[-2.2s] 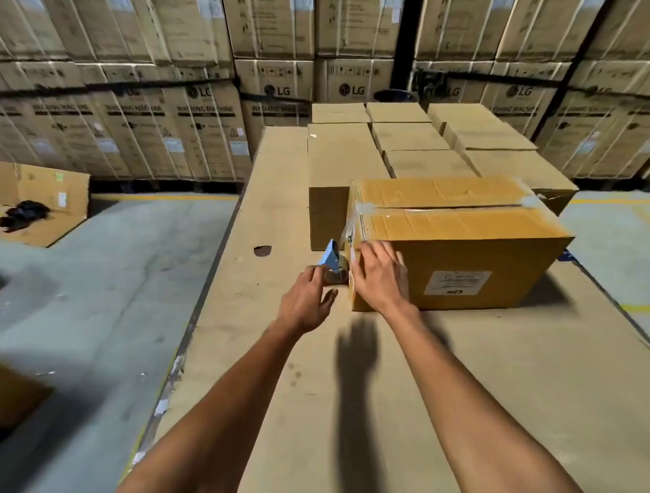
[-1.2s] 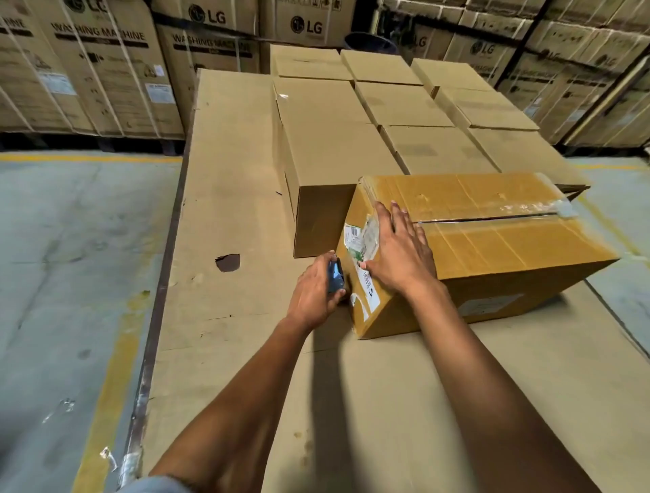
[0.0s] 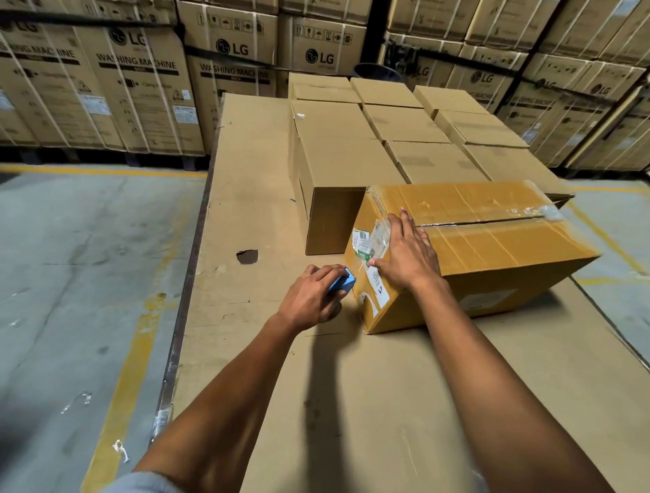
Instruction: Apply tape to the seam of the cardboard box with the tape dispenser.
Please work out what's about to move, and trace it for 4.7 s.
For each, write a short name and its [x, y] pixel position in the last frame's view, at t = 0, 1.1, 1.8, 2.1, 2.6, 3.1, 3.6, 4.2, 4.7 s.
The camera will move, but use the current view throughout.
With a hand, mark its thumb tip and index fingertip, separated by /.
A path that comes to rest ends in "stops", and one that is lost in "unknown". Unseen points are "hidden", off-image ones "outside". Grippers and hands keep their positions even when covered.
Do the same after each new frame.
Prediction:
blue tape dispenser with tape roll: [342, 283] [339, 277] [344, 278] [352, 280] [337, 312] [342, 265] [345, 252] [351, 247] [352, 241]
left hand: [344, 292]/[344, 274] [338, 285]/[340, 269] [341, 287]/[345, 271] [350, 286]/[351, 274] [342, 305]/[335, 307] [342, 270]/[342, 258] [342, 265]/[345, 245] [346, 272]/[345, 229] [360, 285]/[358, 229]
right hand: [367, 261]/[396, 210] [362, 255]/[393, 208] [359, 253]/[392, 207] [363, 250]/[392, 208] [367, 252]/[394, 208] [363, 251]/[391, 208] [366, 247]/[364, 209] [341, 269]/[338, 236] [350, 248]/[346, 227]

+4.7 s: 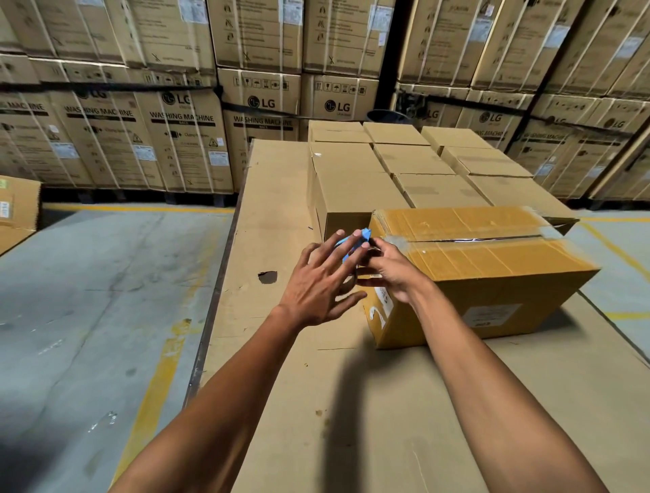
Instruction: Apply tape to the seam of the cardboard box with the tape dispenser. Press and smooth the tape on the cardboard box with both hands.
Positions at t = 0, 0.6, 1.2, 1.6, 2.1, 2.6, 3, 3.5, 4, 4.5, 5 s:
blue tape dispenser with tape roll: [355, 250] [343, 254] [327, 301] [315, 323] [308, 321] [294, 320] stops
left hand: [364, 290]/[361, 241] [338, 295]/[347, 254] [325, 323]/[331, 290] [313, 330]/[320, 308] [307, 315]/[313, 291] [385, 262]/[376, 242] [395, 256]/[384, 243] [376, 274]/[376, 277] [381, 264]/[376, 252] [392, 259]/[383, 242] [387, 258]/[374, 249]
right hand: [356, 259]/[352, 241] [359, 269]/[358, 250] [344, 298]/[342, 284] [329, 321]/[331, 314] [336, 310]/[330, 306] [385, 235]/[384, 220] [397, 251]/[394, 232] [397, 252]/[402, 232] [400, 251]/[399, 233] [401, 254]/[396, 233] [398, 250]/[399, 224]

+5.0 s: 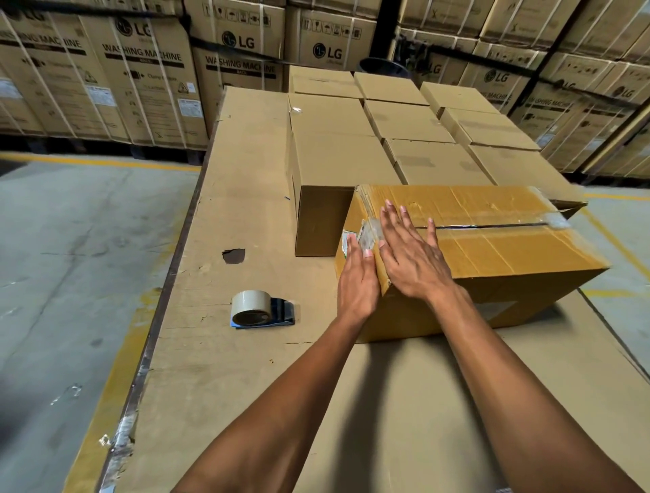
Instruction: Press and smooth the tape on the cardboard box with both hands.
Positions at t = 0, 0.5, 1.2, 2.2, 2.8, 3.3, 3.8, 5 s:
orange-brown cardboard box with labels: [464, 260] [468, 264] [477, 276] stops
left hand: [368, 248]/[354, 234] [400, 279]/[380, 254] [426, 304]/[401, 274] [427, 311]/[400, 280] [416, 310]/[388, 282] [413, 315]/[392, 292] [430, 312]/[411, 281] [427, 304]/[408, 274]
right hand: [382, 240]/[386, 206] [405, 273]/[393, 240] [434, 295]/[420, 262] [434, 295]/[427, 260] [433, 293]/[425, 252] [432, 296]/[425, 259] [436, 296]/[420, 262] [439, 294]/[426, 256]

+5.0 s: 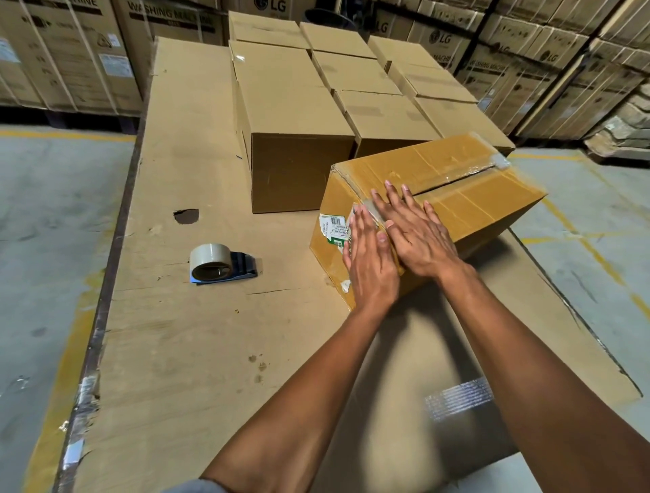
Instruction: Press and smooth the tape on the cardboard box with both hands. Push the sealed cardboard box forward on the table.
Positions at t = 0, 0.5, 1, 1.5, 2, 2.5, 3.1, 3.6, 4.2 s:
blue tape dispenser with tape roll: [220, 264] [220, 264] [220, 264] [220, 264] [220, 264] [220, 264] [220, 264] [226, 263] [236, 266]
left hand: [379, 232]/[361, 209] [370, 246]/[351, 228] [380, 235]/[358, 213] [395, 249]/[373, 215] [383, 251]/[372, 219] [338, 217]/[327, 191] [277, 246]/[275, 212] [220, 283]/[206, 247] [232, 275]/[224, 240]
right hand: [389, 222]/[376, 189] [389, 219]/[385, 193] [392, 218]/[382, 194] [399, 209]/[403, 194] [426, 233]/[452, 202] [386, 220]/[409, 188] [332, 252]/[330, 216] [264, 264]/[267, 252] [249, 257]/[255, 261]

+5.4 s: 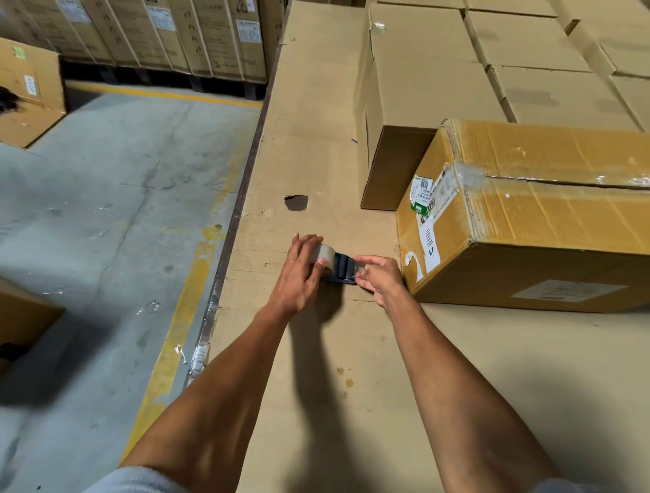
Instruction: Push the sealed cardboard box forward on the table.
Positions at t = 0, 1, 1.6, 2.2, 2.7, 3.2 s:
blue tape dispenser with tape roll: [334, 265] [340, 269] [343, 270] [320, 262] stops
orange-brown cardboard box with labels: [534, 217] [534, 217] [534, 217] [531, 215] [499, 206] [489, 202]
left hand: [320, 256]/[319, 239] [329, 266]/[332, 248] [338, 263]/[344, 241] [480, 270]/[499, 225] [560, 280]/[607, 234] [554, 284]/[591, 227]
right hand: [367, 280]/[353, 264] [371, 278]/[366, 267] [388, 249]/[376, 239] [542, 251]/[552, 216] [646, 267]/outside outside

